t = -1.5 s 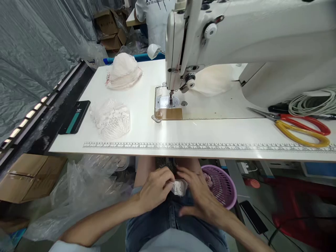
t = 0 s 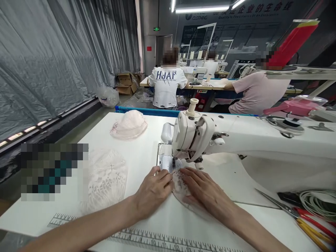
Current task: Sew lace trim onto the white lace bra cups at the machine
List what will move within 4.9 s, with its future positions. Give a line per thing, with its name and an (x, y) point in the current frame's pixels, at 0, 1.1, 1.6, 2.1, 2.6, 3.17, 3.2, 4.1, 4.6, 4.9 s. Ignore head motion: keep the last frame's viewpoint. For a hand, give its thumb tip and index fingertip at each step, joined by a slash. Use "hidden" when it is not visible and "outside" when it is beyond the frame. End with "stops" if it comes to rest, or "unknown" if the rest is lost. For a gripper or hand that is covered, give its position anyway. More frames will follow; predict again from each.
white lace bra cup: (185, 189) (185, 170) (186, 171) (186, 171) (185, 171) (185, 171) (186, 171) (184, 165) stops
left hand: (169, 182)/(174, 184) (169, 172)/(174, 176) (168, 173)/(173, 178) (167, 174)/(172, 180) (169, 175)/(173, 179) (166, 176)/(175, 178) (166, 176)/(175, 178) (167, 172)/(177, 169) (168, 172)/(176, 171) (163, 170)/(174, 167)
right hand: (184, 191)/(181, 180) (188, 184)/(178, 182) (187, 188)/(178, 189) (185, 191)/(178, 193) (179, 196)/(172, 189) (177, 203)/(173, 185) (177, 204)/(173, 185) (180, 197)/(177, 176) (180, 201)/(178, 184) (180, 189)/(179, 178)

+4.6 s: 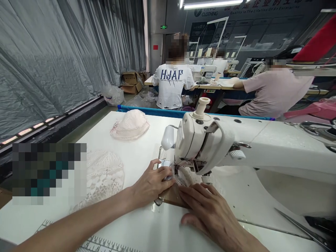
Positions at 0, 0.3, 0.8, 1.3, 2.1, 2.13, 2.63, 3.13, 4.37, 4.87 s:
white lace bra cup: (188, 177) (187, 174) (183, 175) outside outside outside outside (180, 243) (179, 244) (178, 245)
left hand: (168, 180)/(177, 180) (163, 178)/(176, 176) (163, 180)/(175, 173) outside outside outside outside outside outside outside
right hand: (180, 221)/(180, 196) (182, 204)/(182, 188) (189, 184)/(186, 187) unknown

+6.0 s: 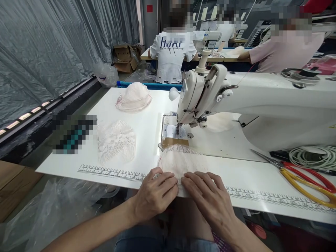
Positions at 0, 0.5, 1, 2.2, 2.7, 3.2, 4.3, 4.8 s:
white lace bra cup: (182, 165) (182, 165) (183, 165) (177, 151) (179, 130) (177, 129) (180, 129) (168, 131)
left hand: (175, 186)/(178, 187) (174, 185)/(176, 188) (174, 185)/(178, 188) (184, 186)/(179, 165) (184, 146)/(180, 134) (183, 145)/(181, 136) unknown
right hand: (195, 186)/(182, 181) (193, 188)/(182, 185) (189, 188)/(183, 188) (184, 148)/(182, 140) unknown

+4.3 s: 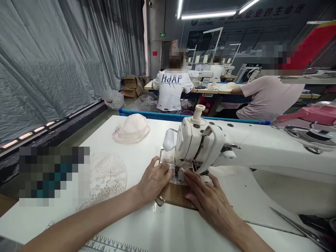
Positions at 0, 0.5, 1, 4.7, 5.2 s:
white lace bra cup: (177, 172) (163, 175) outside (103, 169) (103, 169)
white lace bra cup: (105, 180) (105, 180) (105, 180) outside outside
right hand: (188, 189)/(183, 176) (170, 216)/(165, 196) outside unknown

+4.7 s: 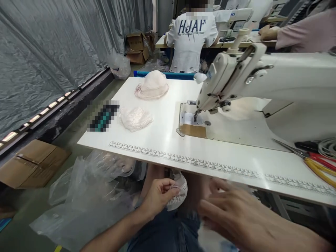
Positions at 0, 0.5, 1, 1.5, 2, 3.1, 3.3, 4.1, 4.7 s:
white lace bra cup: (177, 192) (190, 217) (189, 213) (182, 213) (182, 207) (185, 214) (180, 213) (186, 216) (180, 204)
left hand: (183, 188)/(182, 189) (192, 201)/(193, 205) (191, 202)/(189, 205) (181, 206)/(180, 206) (179, 210)/(176, 208) (178, 213)/(176, 210) (176, 212)/(174, 210) (176, 222)/(175, 218) (166, 209)/(161, 209)

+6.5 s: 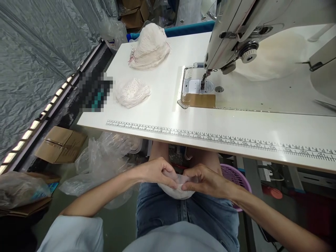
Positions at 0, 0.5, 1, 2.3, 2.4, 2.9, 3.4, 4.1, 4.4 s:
white lace bra cup: (178, 186) (181, 185) (182, 184) (187, 184) (187, 184) (176, 182) (182, 189) (177, 176) (177, 176)
left hand: (178, 190)/(178, 186) (177, 190)/(178, 184) (176, 188)/(178, 182) (184, 181)/(182, 182) (184, 180)/(182, 182) (179, 182)/(178, 185) (180, 188)/(183, 165) (169, 174)/(176, 173) (168, 173)/(175, 174)
right hand: (185, 191)/(186, 192) (188, 190)/(189, 192) (185, 189)/(189, 191) (191, 190)/(195, 190) (188, 189)/(191, 189) (180, 179)/(180, 182) (184, 180)/(176, 186) (182, 173)/(184, 176) (185, 171)/(186, 174)

